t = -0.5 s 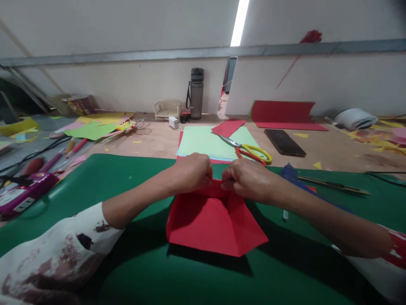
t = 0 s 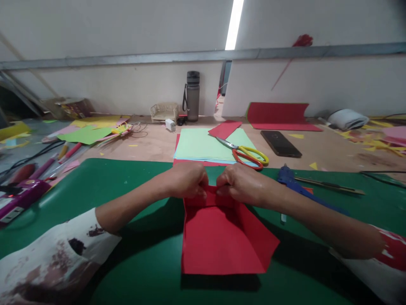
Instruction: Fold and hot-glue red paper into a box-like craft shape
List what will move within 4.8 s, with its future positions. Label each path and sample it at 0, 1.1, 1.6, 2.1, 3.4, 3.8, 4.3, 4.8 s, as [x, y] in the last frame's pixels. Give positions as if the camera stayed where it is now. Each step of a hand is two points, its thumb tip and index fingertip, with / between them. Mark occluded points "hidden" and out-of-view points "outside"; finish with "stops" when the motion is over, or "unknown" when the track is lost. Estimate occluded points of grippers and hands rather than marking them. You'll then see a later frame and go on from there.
creased red paper sheet folded into a box: [219, 233] [219, 239] [210, 237] [210, 223] [219, 201] [221, 210] [219, 216] [216, 215]
left hand: [202, 194]/[203, 196] [207, 194]/[204, 202] [203, 193]/[203, 199] [194, 186]/[196, 193] [196, 176]/[201, 183] [199, 177]/[203, 184] [193, 181]/[197, 188] [183, 184]/[189, 189]
right hand: [226, 191]/[228, 200] [224, 190]/[221, 200] [232, 193]/[228, 200] [228, 183]/[221, 188] [238, 172]/[232, 181] [233, 174]/[228, 183] [232, 174]/[223, 184] [235, 173]/[230, 185]

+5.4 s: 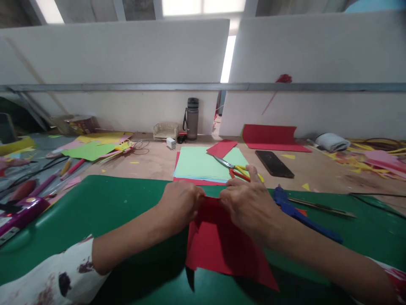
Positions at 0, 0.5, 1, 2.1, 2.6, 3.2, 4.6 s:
creased red paper sheet folded into a box: [219, 240] [218, 239] [221, 241] [221, 237] [212, 241] [217, 235] [217, 227]
left hand: [196, 199]/[198, 206] [200, 196]/[207, 200] [201, 200]/[211, 207] [205, 203]/[208, 198] [186, 204]/[193, 210] [193, 197]/[197, 204] [204, 192]/[209, 185]
right hand: [229, 196]/[229, 211] [223, 192]/[220, 205] [218, 194]/[212, 204] [229, 190]/[227, 203] [224, 192]/[224, 206] [230, 198]/[232, 212] [222, 195]/[214, 193]

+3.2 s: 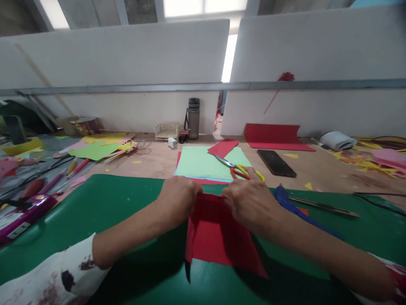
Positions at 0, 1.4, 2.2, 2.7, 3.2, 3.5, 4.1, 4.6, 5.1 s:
creased red paper sheet folded into a box: [217, 233] [217, 224] [214, 214] [218, 219] [225, 216] [226, 218] [231, 224] [230, 228] [229, 229]
left hand: [194, 196]/[197, 203] [204, 191]/[209, 184] [221, 223]/[202, 181] [223, 229]/[225, 205] [219, 252]/[208, 184] [203, 220]/[202, 212] [198, 221]/[204, 224] [197, 225]/[204, 227] [195, 228]/[200, 235]
right hand: [229, 196]/[231, 210] [221, 193]/[214, 192] [223, 196]/[213, 189] [223, 193]/[218, 199] [232, 181]/[234, 190] [230, 184]/[234, 194] [231, 186]/[225, 189] [231, 189]/[230, 198] [231, 186]/[222, 191]

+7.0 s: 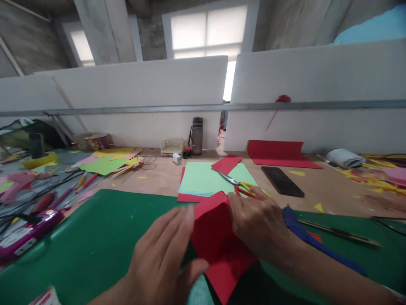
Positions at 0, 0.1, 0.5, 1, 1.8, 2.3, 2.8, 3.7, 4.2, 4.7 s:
creased red paper sheet folded into a box: [220, 241] [216, 232] [204, 198] [205, 205] [219, 225] [217, 220] [226, 234] [201, 220] [204, 212] [204, 211]
left hand: [200, 260]/[202, 220] [215, 296]/[225, 257] [220, 208]/[219, 203] [215, 223]/[216, 222] [226, 272]/[221, 261] [229, 269]/[222, 249] unknown
right hand: [237, 200]/[232, 206] [241, 201]/[229, 191] [214, 232]/[208, 203] [225, 202]/[230, 223] [235, 197]/[237, 203] [235, 197]/[237, 202] [234, 196]/[237, 202] [214, 262]/[216, 210] [215, 228]/[209, 196] [218, 228]/[212, 225]

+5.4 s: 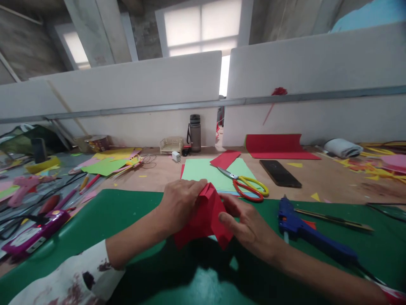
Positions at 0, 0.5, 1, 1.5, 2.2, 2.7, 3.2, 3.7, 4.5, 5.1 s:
creased red paper sheet folded into a box: [206, 216] [203, 220] [198, 226] [197, 225] [196, 230] [209, 237] [203, 239] [199, 256] stops
left hand: [200, 192]/[207, 185] [193, 190]/[199, 182] [200, 193]/[202, 193] [198, 193]/[199, 187] [199, 199]/[201, 197] [187, 203]/[204, 200] unknown
right hand: [219, 216]/[212, 203] [234, 219]/[218, 204] [231, 236]/[214, 214] [233, 235]/[220, 205] [225, 250]/[213, 220] [238, 207]/[226, 182] [221, 258]/[203, 252] [215, 252]/[202, 236] [211, 261]/[199, 240] [209, 262]/[199, 239]

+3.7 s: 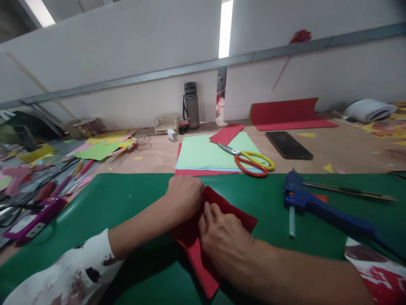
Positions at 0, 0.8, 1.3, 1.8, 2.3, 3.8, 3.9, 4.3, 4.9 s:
creased red paper sheet folded into a box: [198, 233] [199, 232] [198, 233] [192, 228] [201, 210] [207, 195] [206, 196] [205, 196] [217, 212]
left hand: [199, 194]/[197, 197] [200, 198]/[199, 198] [198, 197]/[197, 197] [193, 187]/[197, 193] [195, 184]/[202, 178] [218, 223]/[226, 218] [218, 225]/[224, 221] [217, 224]/[220, 224] [223, 231]/[232, 226]
right hand: [214, 229]/[200, 214] [210, 237]/[197, 218] [208, 238]/[197, 217] [208, 237]/[202, 215] [230, 224]/[224, 241] [215, 161]/[221, 166] [215, 162]/[222, 168] [217, 159]/[220, 160] [228, 191]/[229, 192]

